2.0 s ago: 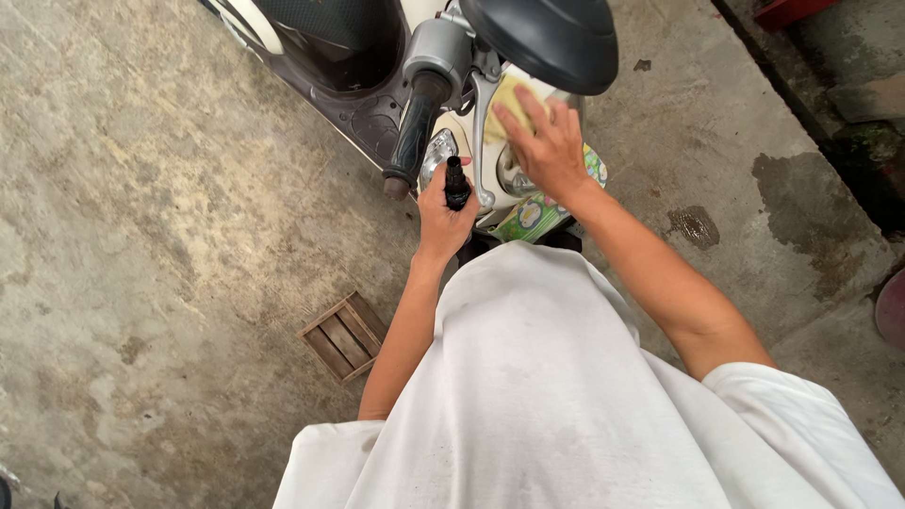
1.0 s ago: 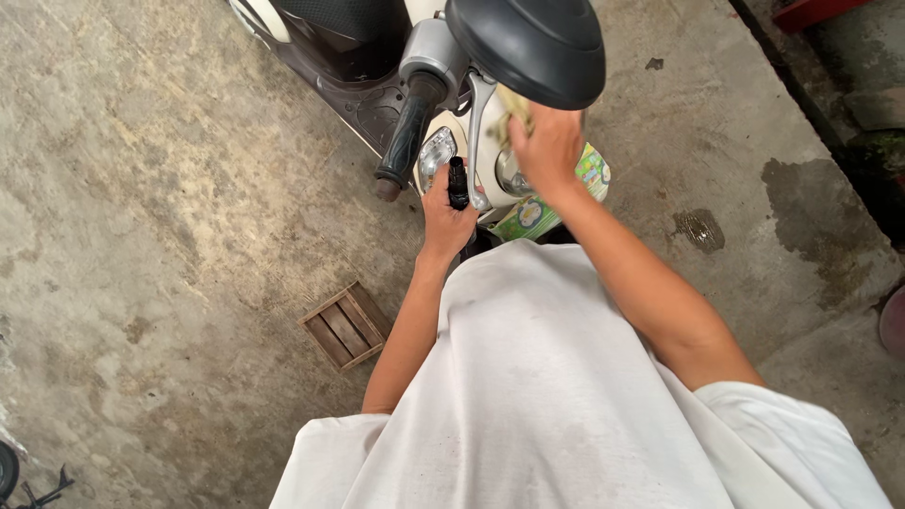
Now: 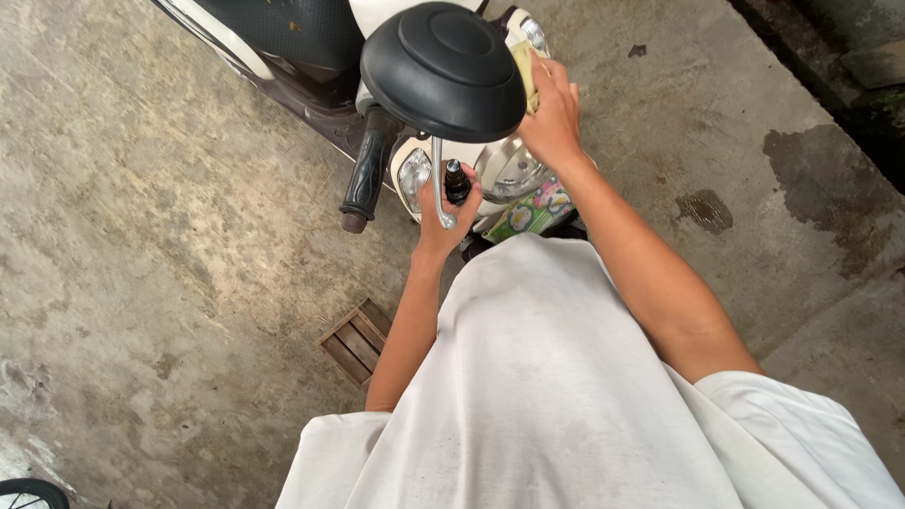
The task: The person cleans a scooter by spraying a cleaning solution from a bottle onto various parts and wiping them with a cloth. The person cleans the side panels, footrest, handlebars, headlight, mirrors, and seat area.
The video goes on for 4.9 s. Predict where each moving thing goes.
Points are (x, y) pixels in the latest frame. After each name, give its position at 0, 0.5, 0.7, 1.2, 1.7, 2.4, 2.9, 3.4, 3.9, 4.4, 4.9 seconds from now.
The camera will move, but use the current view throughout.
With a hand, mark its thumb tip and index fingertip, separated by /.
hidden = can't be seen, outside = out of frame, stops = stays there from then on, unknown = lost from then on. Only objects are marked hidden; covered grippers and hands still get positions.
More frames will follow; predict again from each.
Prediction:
small black spray bottle: (455, 184) (460, 215) (456, 225) (454, 234) (447, 237) (456, 233) (456, 230) (457, 231) (462, 222) (468, 214) (464, 226)
yellow cloth: (526, 75) (513, 119) (507, 119) (493, 119) (492, 125) (501, 96) (508, 138) (498, 115) (548, 100) (504, 127) (557, 63)
left hand: (479, 185)/(473, 178) (477, 215)/(470, 207) (473, 221)/(465, 215) (471, 232)/(461, 226) (462, 236)/(454, 230) (473, 232)/(463, 227) (472, 229)/(461, 225) (473, 228)/(462, 224) (480, 220)/(473, 212) (485, 214)/(479, 207) (482, 223)/(475, 215)
right hand: (502, 101)/(531, 55) (496, 138)/(517, 95) (496, 145)/(505, 104) (485, 132)/(497, 90) (487, 145)/(502, 92) (498, 128)/(519, 106) (529, 128)/(529, 101) (488, 150)/(498, 90) (536, 104)/(542, 48) (519, 153)/(487, 118) (539, 78)/(543, 63)

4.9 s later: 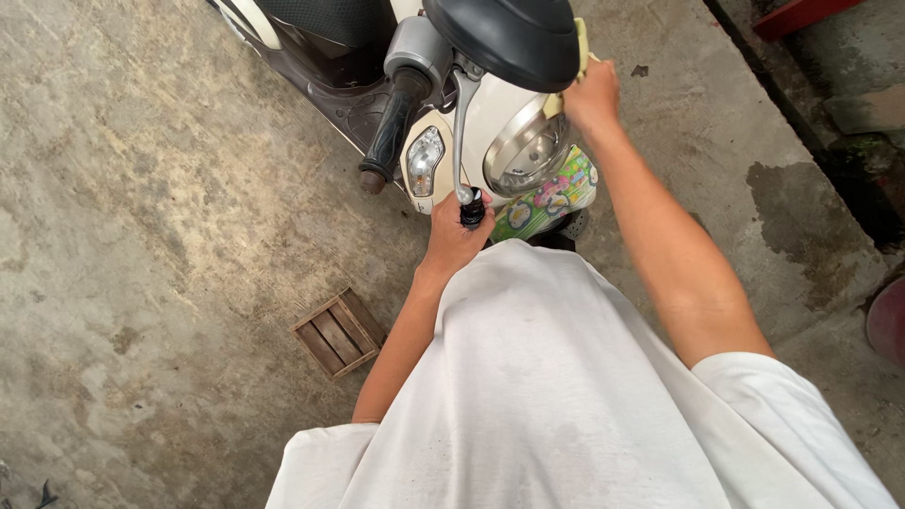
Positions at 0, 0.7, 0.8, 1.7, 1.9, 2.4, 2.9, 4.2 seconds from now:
small black spray bottle: (472, 211) (477, 220) (491, 225) (447, 272) (443, 267) (465, 264) (474, 255) (463, 246)
yellow cloth: (575, 64) (565, 66) (559, 80) (494, 160) (501, 177) (502, 175) (556, 89) (565, 117)
left hand: (491, 210)/(484, 201) (495, 214)/(489, 207) (507, 220)/(500, 215) (464, 270)/(458, 263) (459, 269)/(455, 261) (482, 266)/(481, 258) (492, 254)/(490, 248) (483, 246)/(481, 239)
right hand: (556, 76)/(561, 62) (570, 85)/(558, 64) (566, 107)/(557, 72) (510, 175)/(484, 154) (504, 191)/(484, 183) (505, 186)/(484, 178) (557, 114)/(559, 79) (559, 143)/(578, 107)

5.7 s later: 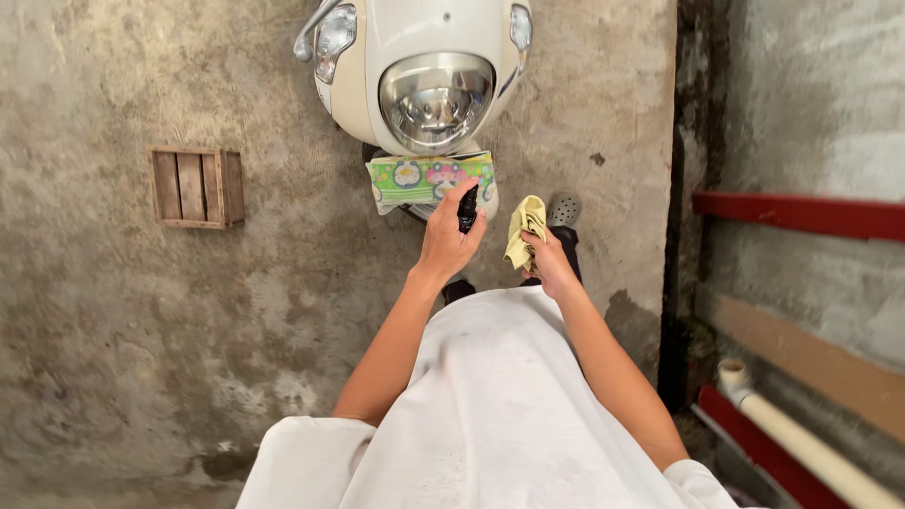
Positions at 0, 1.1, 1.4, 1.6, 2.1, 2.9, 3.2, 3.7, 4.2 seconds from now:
small black spray bottle: (467, 209) (497, 47) (463, 39) (465, 51) (442, 54) (443, 53) (442, 53) (429, 72) (412, 94)
yellow cloth: (526, 232) (593, 144) (526, 52) (505, 33) (484, 19) (513, 24) (488, 38) (510, 21) outside
left hand: (484, 210)/(473, 177) (505, 60)/outside (478, 55)/(485, 26) (480, 63)/(488, 34) (460, 61)/(469, 26) (459, 63)/(469, 28) (457, 64)/(466, 29) (448, 80)/(453, 48) (436, 105)/(422, 56)
right hand: (526, 231)/(520, 227) (591, 150)/(585, 144) (523, 81)/(536, 26) (505, 74)/(511, 23) (497, 67)/(500, 8) (510, 62)/(520, 6) (487, 83)/(497, 25) (504, 55)/(511, 14) (498, 29)/outside

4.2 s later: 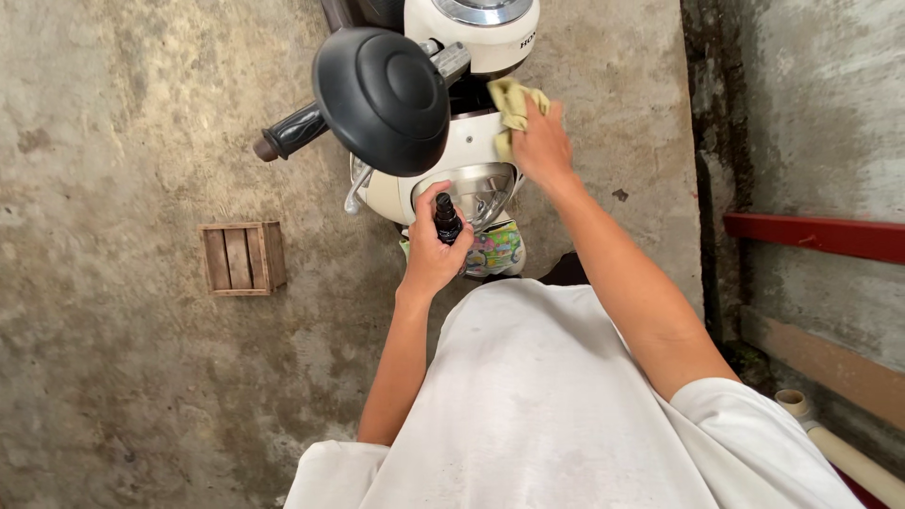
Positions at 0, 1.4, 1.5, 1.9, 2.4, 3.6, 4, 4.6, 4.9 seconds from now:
small black spray bottle: (447, 221) (509, 158) (518, 139) (516, 36) (525, 75) (495, 99) stops
yellow cloth: (513, 109) (560, 145) (591, 147) (690, 91) (631, 30) (453, 19) (407, 8) outside outside
left hand: (468, 226)/(452, 188) (523, 158)/(500, 117) (530, 138)/(505, 97) (529, 37)/outside (540, 78)/(510, 34) (509, 82)/(491, 65) (510, 86)/(492, 72) stops
right hand: (514, 133)/(515, 94) (571, 154)/(556, 132) (600, 152)/(587, 133) (698, 97)/(680, 85) (641, 48)/(622, 7) (500, 37)/(436, 16) (422, 0)/(412, 0) outside outside

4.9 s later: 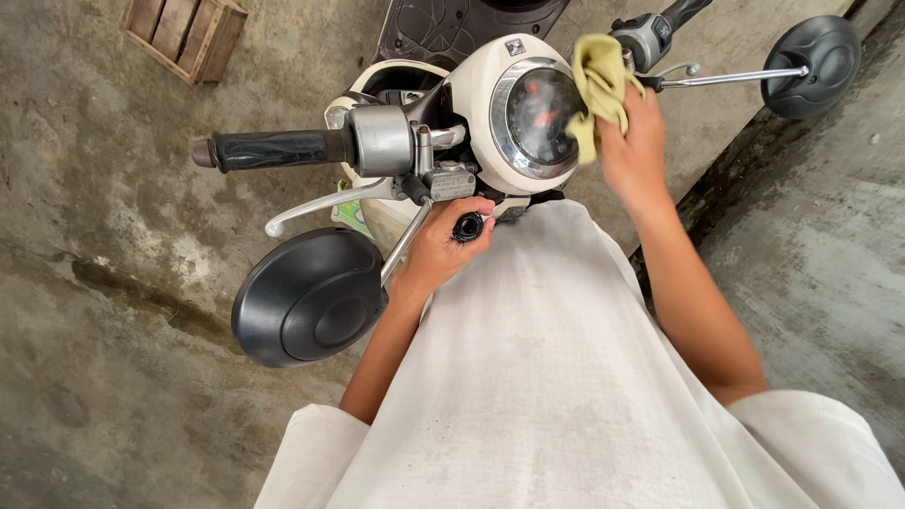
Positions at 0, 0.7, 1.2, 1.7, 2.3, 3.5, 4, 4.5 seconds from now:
small black spray bottle: (468, 228) (454, 226) (449, 228) (464, 231) (515, 233) (478, 119) (471, 120) (464, 120)
yellow cloth: (600, 88) (517, 188) (582, 174) (507, 140) (515, 107) (578, 64) (552, 32) (525, 117)
left hand: (491, 224)/(486, 205) (479, 228)/(474, 209) (475, 227)/(470, 210) (485, 230)/(482, 216) (523, 237)/(524, 223) (511, 101)/(492, 86) (505, 105)/(483, 87) (497, 101)/(477, 86)
right hand: (601, 113)/(603, 80) (522, 203)/(519, 183) (568, 180)/(563, 168) (513, 186)/(502, 124) (530, 144)/(507, 94) (589, 89)/(580, 61) (561, 58)/(553, 30) (530, 158)/(506, 108)

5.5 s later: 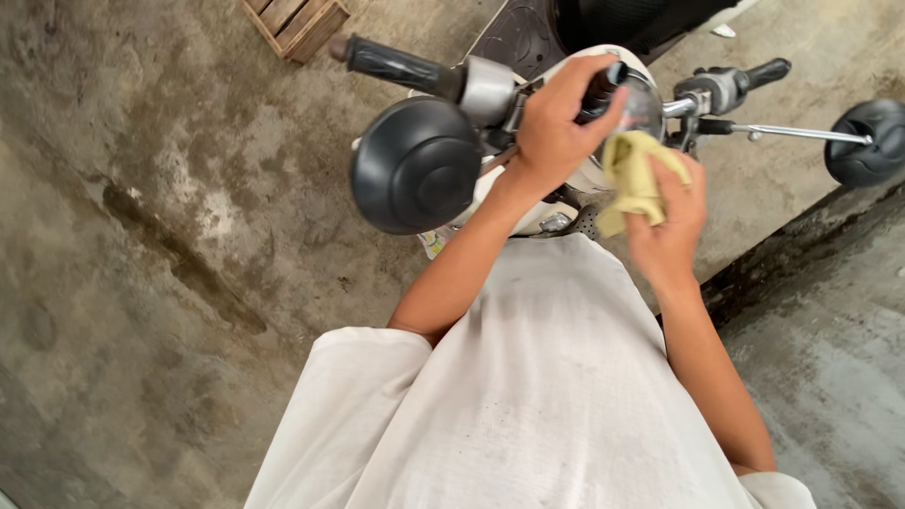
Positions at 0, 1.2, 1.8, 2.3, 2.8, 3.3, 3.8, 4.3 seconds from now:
small black spray bottle: (600, 95) (436, 316) (373, 326) (365, 305) (402, 274) (418, 278) (391, 281) (389, 279)
yellow cloth: (636, 180) (619, 279) (404, 201) (411, 234) (441, 111) (497, 199) (417, 149) (396, 105)
left hand: (626, 92)/(615, 59) (463, 301)/(411, 290) (396, 319)/(377, 295) (387, 305)/(371, 283) (427, 269)/(409, 249) (442, 272)/(424, 252) (416, 269)/(398, 253) (415, 266)/(396, 253)
right hand: (633, 194)/(645, 154) (613, 288)/(624, 257) (415, 213)/(388, 199) (413, 237)/(379, 219) (441, 115)/(442, 87) (466, 205)/(472, 191) (444, 188)/(390, 152) (421, 148)/(382, 83)

